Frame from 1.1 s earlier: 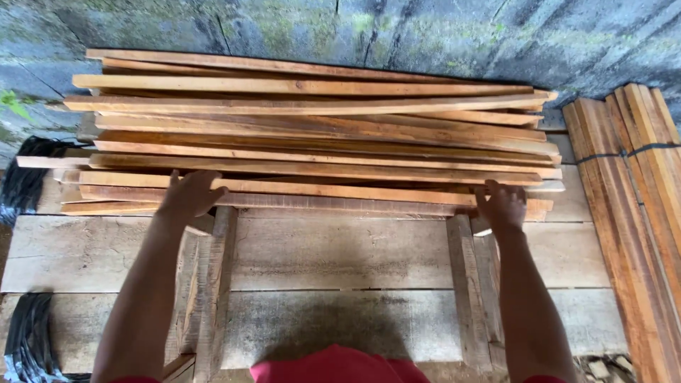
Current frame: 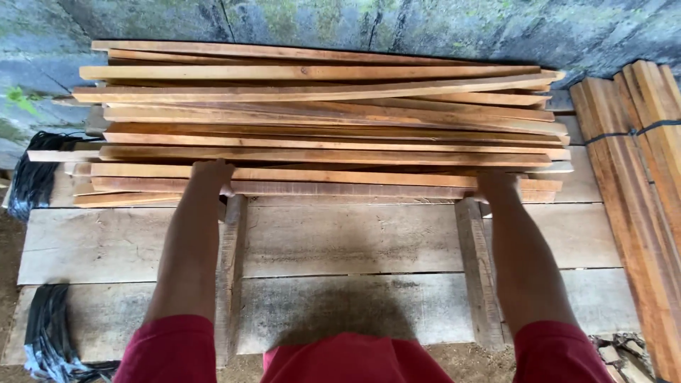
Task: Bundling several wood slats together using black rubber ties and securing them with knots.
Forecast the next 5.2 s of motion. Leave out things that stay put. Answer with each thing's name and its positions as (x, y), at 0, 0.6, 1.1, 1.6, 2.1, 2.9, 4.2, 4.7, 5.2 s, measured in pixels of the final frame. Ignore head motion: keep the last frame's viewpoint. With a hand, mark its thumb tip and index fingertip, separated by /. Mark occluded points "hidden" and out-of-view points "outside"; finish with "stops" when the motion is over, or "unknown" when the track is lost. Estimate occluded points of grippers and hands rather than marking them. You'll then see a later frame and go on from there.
long orange-brown wood slat: (327, 177) (325, 176) (332, 160) (329, 174) (335, 236) (339, 318) (343, 318) (342, 312) (351, 312)
left hand: (233, 195)/(228, 176) (276, 181)/(267, 163) (273, 170)/(261, 148) (270, 188)/(252, 162) (272, 250)/(259, 230) (286, 335)/(277, 316) (344, 342)/(345, 332) (292, 336)/(286, 325) (265, 321)/(257, 325)
right hand: (472, 184)/(486, 179) (413, 192)/(425, 173) (429, 176)/(435, 152) (435, 183)/(454, 159) (438, 246)/(452, 225) (434, 334)/(446, 317) (379, 339)/(379, 320) (459, 325)/(455, 307) (465, 324)/(473, 312)

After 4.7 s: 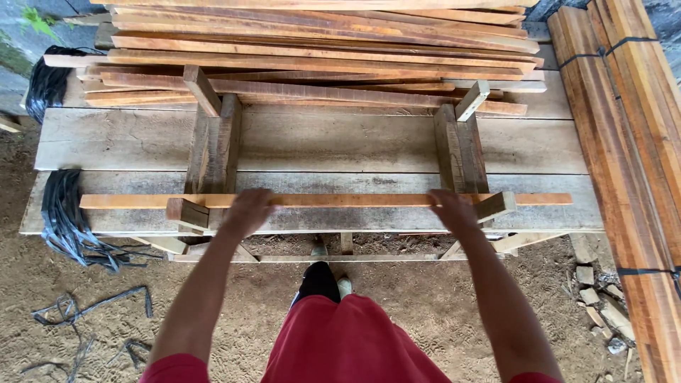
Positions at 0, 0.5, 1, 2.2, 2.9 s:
left hand: (278, 207)/(273, 199) (254, 194)/(248, 199) (258, 189)/(250, 199) (272, 81)/(274, 70) (277, 32)/outside
right hand: (430, 207)/(427, 192) (433, 197)/(443, 195) (431, 198)/(439, 197) (411, 92)/(415, 88) (403, 40)/(410, 9)

